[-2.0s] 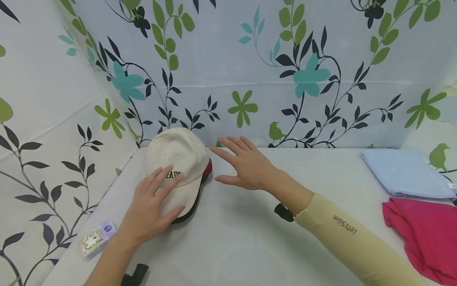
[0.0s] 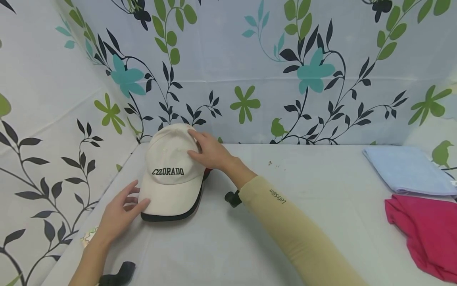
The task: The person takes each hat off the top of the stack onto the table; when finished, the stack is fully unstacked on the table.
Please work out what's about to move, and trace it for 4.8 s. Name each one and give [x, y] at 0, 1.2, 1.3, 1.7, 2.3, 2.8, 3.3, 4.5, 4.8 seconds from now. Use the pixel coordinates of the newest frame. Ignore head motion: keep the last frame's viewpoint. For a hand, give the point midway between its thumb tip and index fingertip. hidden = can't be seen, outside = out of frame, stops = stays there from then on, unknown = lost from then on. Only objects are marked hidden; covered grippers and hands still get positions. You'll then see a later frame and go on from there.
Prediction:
white Colorado cap: [172, 166] [171, 164] [171, 163] [171, 157] [175, 147] [195, 140] [214, 138] [242, 150] [243, 155]
left hand: [140, 189] [142, 191] [142, 190] [142, 186] [146, 176] [166, 168] [187, 164] [217, 174] [218, 179]
right hand: [185, 141] [185, 137] [185, 135] [184, 129] [191, 117] [211, 112] [231, 111] [258, 127] [257, 133]

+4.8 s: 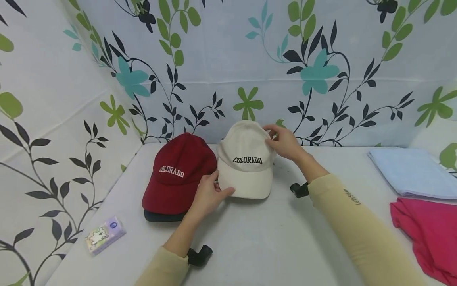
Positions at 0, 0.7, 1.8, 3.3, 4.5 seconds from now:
left hand: [221, 180] [223, 189] [224, 184] [188, 186] [167, 183]
right hand: [260, 134] [257, 139] [258, 134] [232, 191] [217, 165]

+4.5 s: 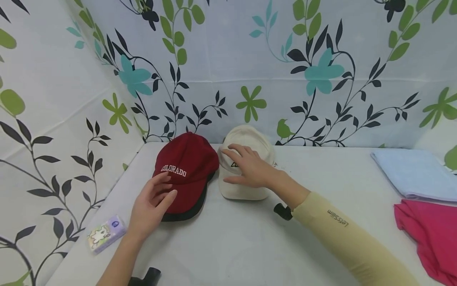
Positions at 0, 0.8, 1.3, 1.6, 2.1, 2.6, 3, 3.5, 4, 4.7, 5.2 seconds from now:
red Colorado cap: [181, 170] [181, 170] [181, 170] [181, 170] [181, 170] [180, 170] [180, 170] [180, 169] [177, 165] [184, 157] [198, 153]
left hand: [169, 183] [155, 180] [151, 179] [148, 181] [147, 187] [147, 191] [147, 190] [147, 189] [144, 185] [150, 179] [162, 178]
right hand: [220, 165] [204, 150] [196, 146] [196, 144] [195, 146] [193, 147] [193, 147] [194, 146] [192, 140] [202, 131] [217, 126]

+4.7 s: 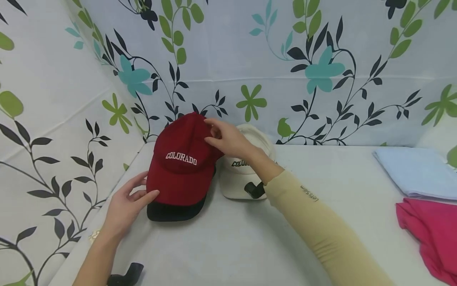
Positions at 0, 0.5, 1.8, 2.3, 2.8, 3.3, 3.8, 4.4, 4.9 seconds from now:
red Colorado cap: [184, 157] [198, 153] [261, 139] [278, 138] [294, 139] [304, 144] [308, 150] [307, 159] [306, 162]
left hand: [150, 179] [162, 178] [228, 165] [249, 164] [267, 165] [279, 170] [284, 175] [283, 182] [284, 186]
right hand: [202, 130] [217, 126] [279, 111] [296, 109] [310, 111] [318, 116] [321, 124] [319, 135] [317, 139]

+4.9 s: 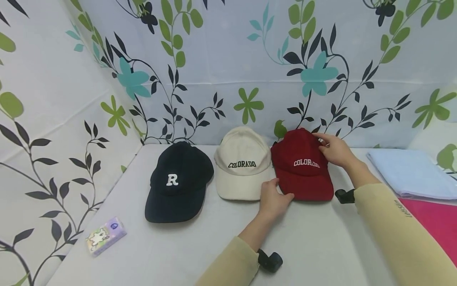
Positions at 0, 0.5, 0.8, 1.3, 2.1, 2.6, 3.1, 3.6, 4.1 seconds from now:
left hand: [281, 187] [280, 187] [281, 183] [278, 177] [253, 178] [238, 179] [219, 180] [203, 182] [195, 182]
right hand: [313, 140] [314, 140] [314, 135] [310, 133] [301, 163] [301, 183] [298, 183] [293, 180] [286, 159]

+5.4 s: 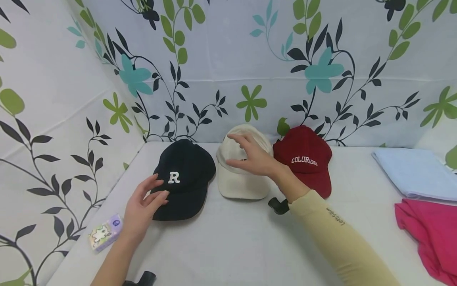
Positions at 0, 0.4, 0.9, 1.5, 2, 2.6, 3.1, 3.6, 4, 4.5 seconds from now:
black cap with letter R: [181, 178] [181, 178] [181, 178] [181, 178] [180, 178] [181, 177] [180, 176] [179, 172] [177, 166] [188, 158]
left hand: [160, 183] [152, 184] [146, 188] [147, 193] [149, 196] [150, 195] [151, 195] [149, 190] [146, 185] [155, 176]
right hand: [224, 148] [210, 148] [202, 148] [194, 151] [192, 154] [192, 154] [192, 152] [191, 147] [189, 140] [201, 130]

